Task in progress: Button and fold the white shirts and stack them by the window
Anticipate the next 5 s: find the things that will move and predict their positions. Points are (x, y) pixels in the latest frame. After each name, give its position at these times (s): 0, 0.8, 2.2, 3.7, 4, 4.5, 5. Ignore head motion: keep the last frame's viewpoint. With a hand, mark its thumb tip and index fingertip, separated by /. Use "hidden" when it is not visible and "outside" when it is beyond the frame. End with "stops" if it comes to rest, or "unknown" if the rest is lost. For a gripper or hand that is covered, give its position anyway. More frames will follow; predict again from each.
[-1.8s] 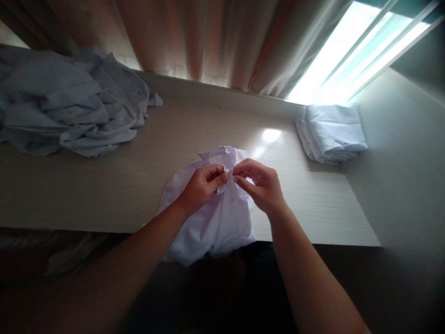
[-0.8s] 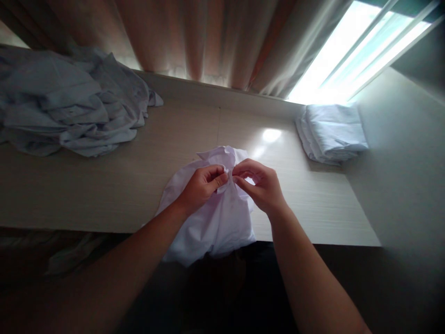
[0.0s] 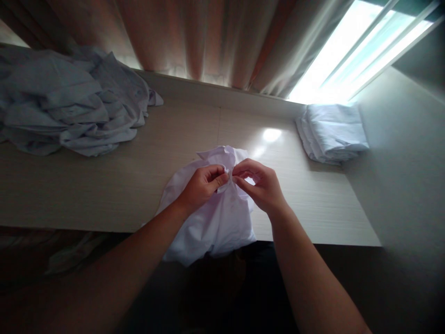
left hand: (233, 177)/(224, 184) (233, 177)/(225, 185) (232, 176)/(229, 180) (230, 175)/(227, 180) (231, 173)/(224, 177) (226, 166)/(221, 175) (224, 166)/(221, 174)

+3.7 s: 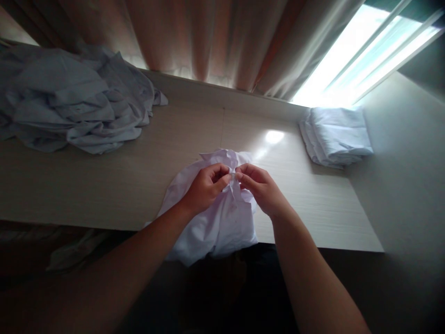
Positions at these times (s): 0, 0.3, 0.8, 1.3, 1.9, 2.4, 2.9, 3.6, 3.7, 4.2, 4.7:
white button-up shirt: (214, 209) (215, 208) (216, 207) (216, 207) (215, 207) (216, 207) (215, 207) (220, 204) (221, 203) (221, 201) (214, 205)
left hand: (234, 176)/(231, 181) (235, 174)/(229, 178) (231, 167)/(225, 176) (229, 167)/(225, 175) (230, 167)/(226, 176) (231, 171)/(227, 178) (232, 170)/(223, 178) (225, 175)/(222, 184) (225, 172)/(223, 181) (221, 171)/(214, 182) (212, 188)/(205, 191)
right hand: (235, 174)/(237, 178) (235, 177)/(237, 184) (236, 176)/(241, 182) (239, 175)/(244, 183) (232, 178)/(238, 183) (235, 177)/(241, 184) (238, 177)/(245, 185) (263, 158)/(264, 165) (266, 156)/(267, 164) (252, 160)/(260, 161) (235, 202)/(242, 198)

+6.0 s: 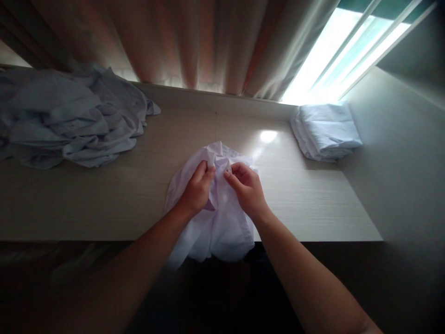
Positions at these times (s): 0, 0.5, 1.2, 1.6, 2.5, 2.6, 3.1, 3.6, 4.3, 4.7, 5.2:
left hand: (218, 169)/(214, 177) (224, 178)/(221, 180) (223, 176)/(220, 180) (224, 177)/(216, 177) (219, 173)/(212, 184) (218, 174)/(212, 184) (220, 175)/(213, 185) stops
right hand: (224, 174)/(228, 177) (225, 177)/(228, 175) (224, 178)/(224, 174) (225, 177)/(223, 173) (224, 181)/(220, 174) (225, 181)/(219, 173) (224, 180)/(223, 176) stops

